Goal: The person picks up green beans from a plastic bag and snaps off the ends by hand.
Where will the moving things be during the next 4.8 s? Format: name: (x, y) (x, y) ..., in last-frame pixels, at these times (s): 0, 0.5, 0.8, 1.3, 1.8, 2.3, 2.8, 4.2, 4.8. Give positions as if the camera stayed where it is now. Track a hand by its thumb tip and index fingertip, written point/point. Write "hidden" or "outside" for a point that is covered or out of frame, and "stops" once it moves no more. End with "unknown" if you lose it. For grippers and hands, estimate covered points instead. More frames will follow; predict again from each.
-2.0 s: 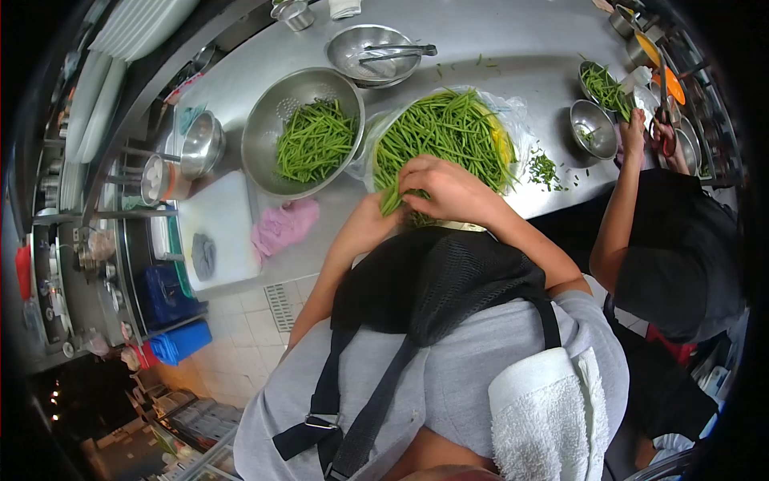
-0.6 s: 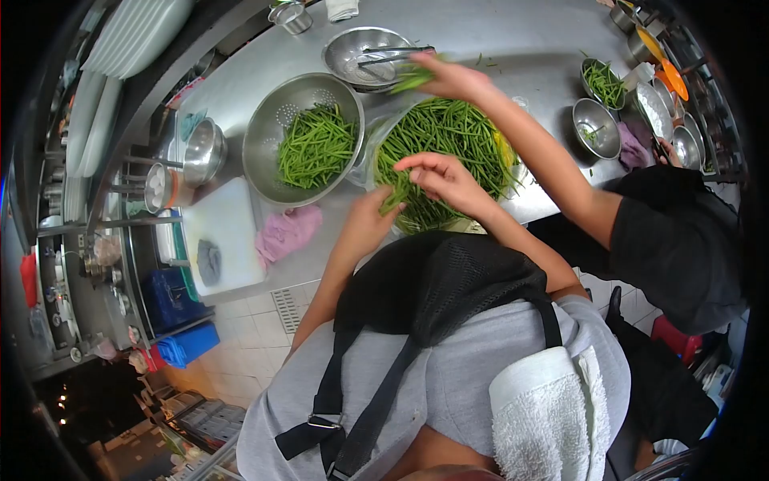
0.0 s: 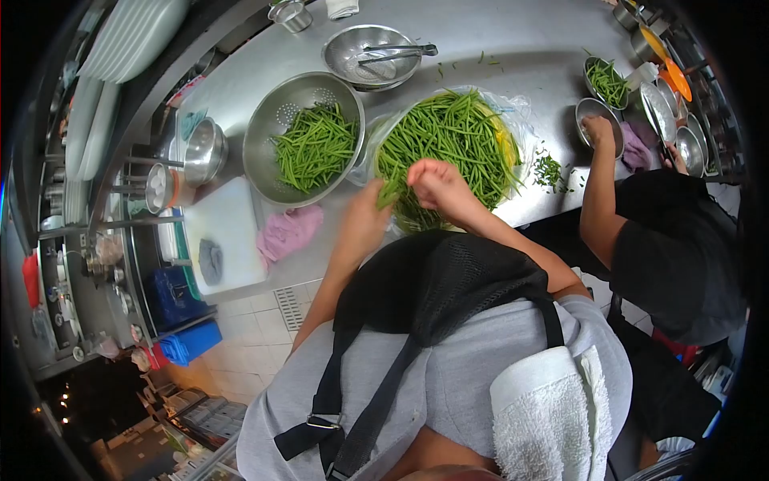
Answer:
bunch of green beans: (390, 192) (395, 198) (393, 202) (398, 210) (397, 210) (399, 199) (393, 198) (361, 190) (393, 156)
left hand: (392, 197)/(386, 184) (386, 201)/(390, 183) (384, 206)/(388, 191) (390, 217)/(395, 202) (389, 216)/(393, 201) (391, 209)/(391, 189) (385, 206)/(383, 192) (372, 177)/(379, 181) (416, 144)/(414, 148)
right hand: (416, 178)/(412, 184) (410, 183)/(401, 187) (415, 206)/(409, 198) (417, 220)/(417, 217) (417, 217)/(414, 215) (422, 170)/(415, 172) (412, 203)/(405, 200) (481, 129)/(472, 134) (424, 137)/(396, 146)

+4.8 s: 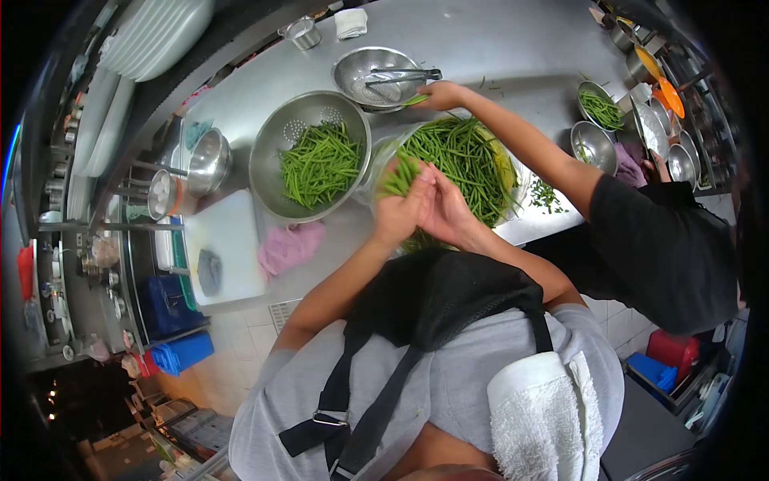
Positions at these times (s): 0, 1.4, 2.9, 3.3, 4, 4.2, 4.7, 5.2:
bunch of green beans: (400, 177) (424, 200) (430, 203) (421, 193) (408, 198) (402, 202) (392, 205) (387, 210)
left hand: (424, 166)/(421, 169) (426, 218)/(428, 190) (412, 181)/(418, 193) (424, 214)/(435, 195) (422, 211)/(427, 207) (416, 213)/(422, 212) (408, 213)/(405, 220) (407, 216)/(406, 220)
right hand: (429, 159)/(403, 167) (425, 168)/(417, 170) (423, 171)/(422, 185) (413, 182)/(420, 175) (409, 200)/(401, 188) (427, 182)/(415, 172) (422, 208)/(417, 202) (426, 193)/(420, 198)

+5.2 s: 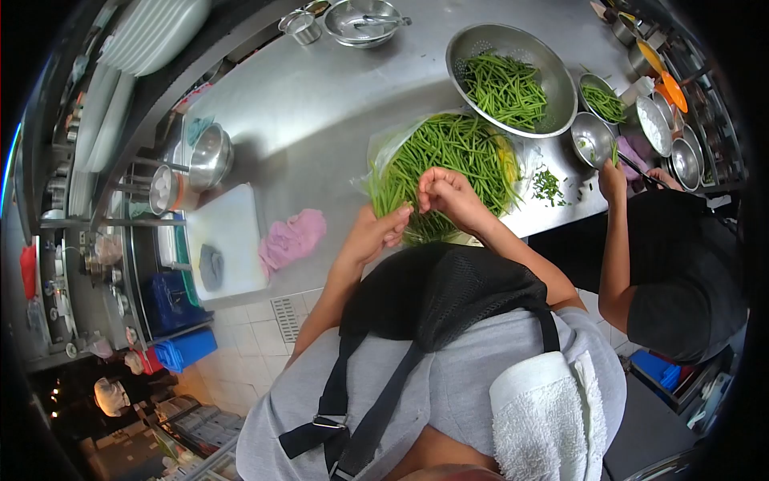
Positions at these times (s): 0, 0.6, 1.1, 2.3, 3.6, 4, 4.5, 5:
bunch of green beans: (387, 201) (392, 200) (391, 195) (384, 191) (354, 186) (373, 189) (396, 195) (379, 192)
left hand: (407, 206)/(407, 211) (410, 212)/(402, 217) (409, 206)/(406, 211) (400, 195)/(398, 204) (371, 179)/(375, 185) (392, 188)/(391, 192) (406, 203)/(404, 199) (395, 197)/(397, 204)
right hand: (426, 183)/(421, 189) (424, 200)/(420, 200) (419, 190)/(414, 189) (410, 193)/(411, 197) (413, 209)/(413, 219) (410, 188)/(402, 189) (417, 200)/(415, 197) (412, 175)/(407, 182)

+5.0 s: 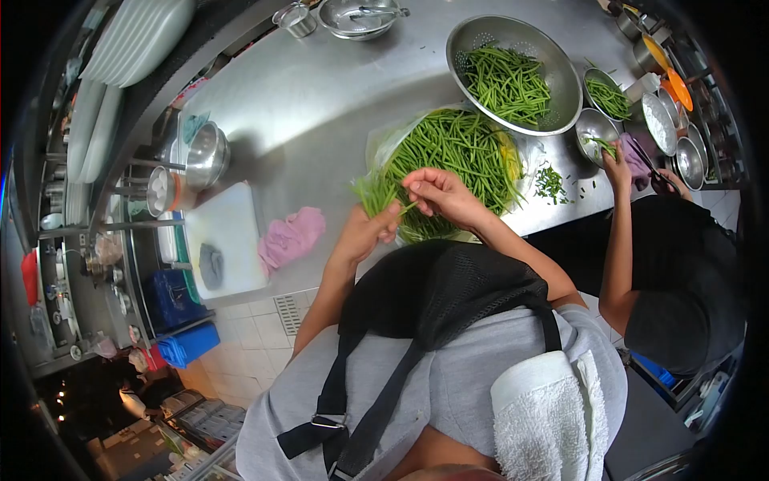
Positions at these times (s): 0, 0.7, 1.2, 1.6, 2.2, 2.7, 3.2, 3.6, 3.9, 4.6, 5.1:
bunch of green beans: (377, 196) (385, 205) (389, 204) (399, 205) (386, 202) (391, 207) (387, 206) (387, 208) (389, 208) (396, 213) (389, 213)
left hand: (394, 201)/(396, 207) (402, 211)/(402, 214) (405, 211)/(400, 221) (414, 216)/(408, 224) (402, 208)/(407, 213) (409, 216)/(411, 218) (401, 209)/(403, 219) (403, 213)/(406, 222) (405, 215)/(406, 227) stops
right hand: (412, 178)/(406, 185) (418, 195)/(411, 197) (415, 199)/(412, 203) (431, 183)/(430, 189) (499, 159)/(502, 135) (404, 203)/(404, 202) (417, 203)/(415, 198) (427, 185)/(422, 191) (421, 186)/(411, 193) (424, 217)/(421, 215) (427, 184)/(417, 190)

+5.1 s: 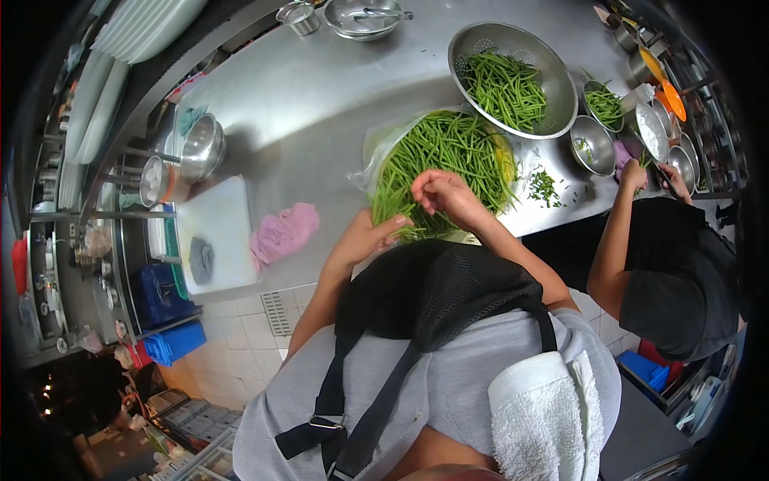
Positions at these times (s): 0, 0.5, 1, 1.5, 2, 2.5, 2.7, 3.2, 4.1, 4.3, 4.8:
right hand: (426, 180)/(416, 184) (408, 203)/(404, 204) (412, 200)/(410, 197) (423, 208)/(422, 205) (426, 178)/(411, 179) (411, 193)/(406, 189) (414, 195)/(412, 194) (425, 199)/(420, 193) (417, 179)/(411, 184) (411, 192)/(409, 191) (420, 205)/(419, 200)

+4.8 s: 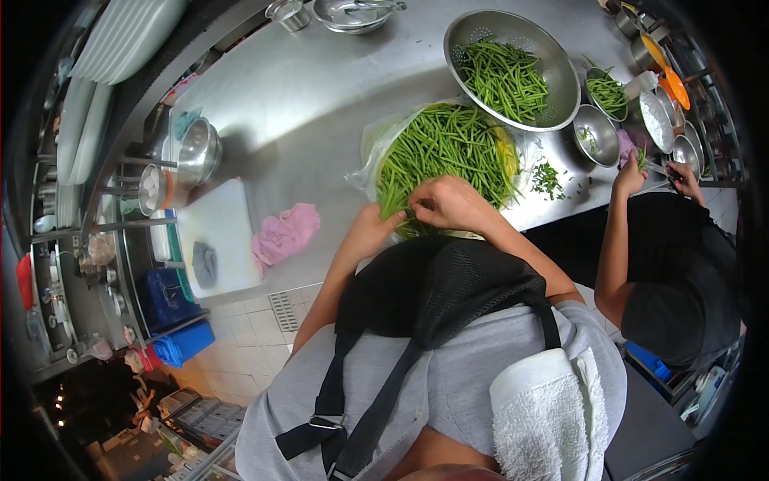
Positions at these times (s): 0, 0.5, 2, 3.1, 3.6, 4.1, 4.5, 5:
left hand: (403, 212)/(402, 209) (410, 208)/(404, 220) (408, 209)/(404, 218) (412, 216)/(409, 215) (410, 221)/(413, 227) (405, 216)/(410, 224) (406, 215)/(408, 223) (406, 215)/(402, 220)
right hand: (420, 207)/(419, 202) (434, 173)/(425, 172) (431, 160)/(431, 177) (427, 179)/(421, 183) (422, 177)/(405, 178) (415, 194)/(406, 187) (414, 183)/(411, 185) (414, 185)/(403, 188)

